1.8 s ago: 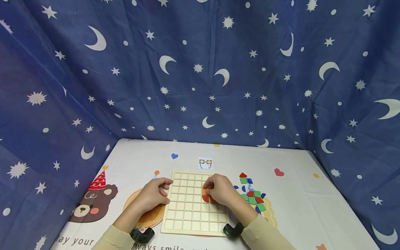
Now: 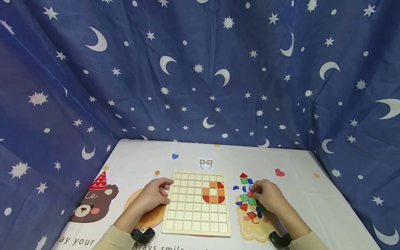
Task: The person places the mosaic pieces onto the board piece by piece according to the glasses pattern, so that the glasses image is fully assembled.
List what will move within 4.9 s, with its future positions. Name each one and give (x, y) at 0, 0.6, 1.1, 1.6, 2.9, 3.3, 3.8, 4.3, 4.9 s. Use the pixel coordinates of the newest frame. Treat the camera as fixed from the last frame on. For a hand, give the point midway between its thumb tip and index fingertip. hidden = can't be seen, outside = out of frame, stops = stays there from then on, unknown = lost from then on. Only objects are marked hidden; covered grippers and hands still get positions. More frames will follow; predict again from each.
red quarter-circle tile: (251, 194) (244, 190) (222, 186) (207, 183) stops
right hand: (251, 194) (245, 190) (223, 184) (208, 181) (210, 183) (226, 185) (242, 195) (244, 198) (239, 193)

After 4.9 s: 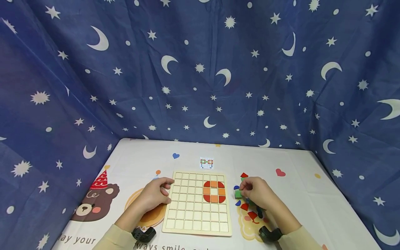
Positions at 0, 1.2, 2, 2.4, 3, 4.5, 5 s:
green square tile: (238, 194) (203, 189) (199, 190) stops
right hand: (240, 192) (205, 187) (199, 189) (199, 191) (208, 191) (244, 181) (242, 183)

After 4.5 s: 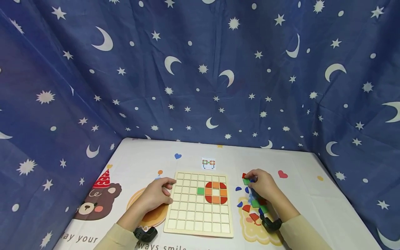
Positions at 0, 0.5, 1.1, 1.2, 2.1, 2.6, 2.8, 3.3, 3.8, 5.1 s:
green square tile: (246, 181) (245, 183) (237, 184) (234, 184) (201, 189) (193, 189) stops
right hand: (246, 182) (244, 185) (235, 185) (232, 185) (200, 190) (191, 192) (191, 192) (192, 192) (194, 190) (242, 198)

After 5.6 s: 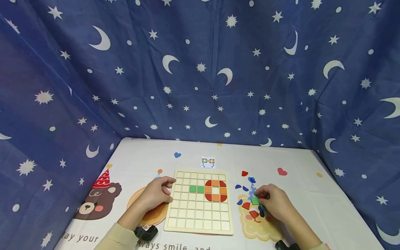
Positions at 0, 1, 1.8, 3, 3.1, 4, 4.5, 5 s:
red quarter-circle tile: (261, 199) (261, 198) (255, 197) (203, 180) (201, 180) (193, 182) stops
right hand: (257, 198) (259, 200) (253, 194) (202, 178) (200, 178) (193, 180) (194, 182) (203, 179)

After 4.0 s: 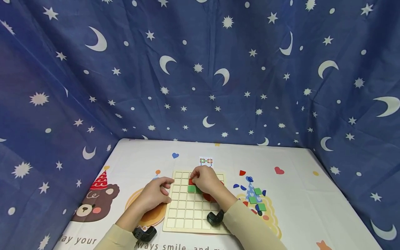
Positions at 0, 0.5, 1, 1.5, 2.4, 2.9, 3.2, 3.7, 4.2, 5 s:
green square tile: (258, 191) (258, 191) (258, 191) (258, 191) (258, 191) (258, 191) (259, 192) (252, 188) (237, 186) (210, 182)
right hand: (191, 180) (192, 182) (201, 179) (220, 178) (255, 187) (256, 192) (257, 192) (252, 187) (238, 184) (210, 180)

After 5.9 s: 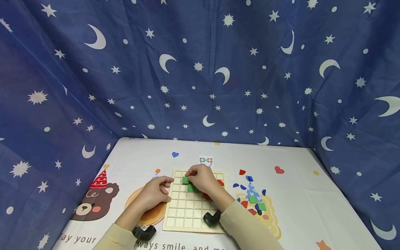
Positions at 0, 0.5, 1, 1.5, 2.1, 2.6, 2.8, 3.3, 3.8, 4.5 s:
red quarter-circle tile: (244, 203) (244, 203) (244, 203) (244, 203) (244, 203) (244, 203) (244, 203) (244, 203) (242, 200) (217, 187)
right hand: (186, 178) (185, 179) (184, 182) (187, 180) (215, 181) (236, 196) (240, 201) (243, 204) (242, 199) (217, 186)

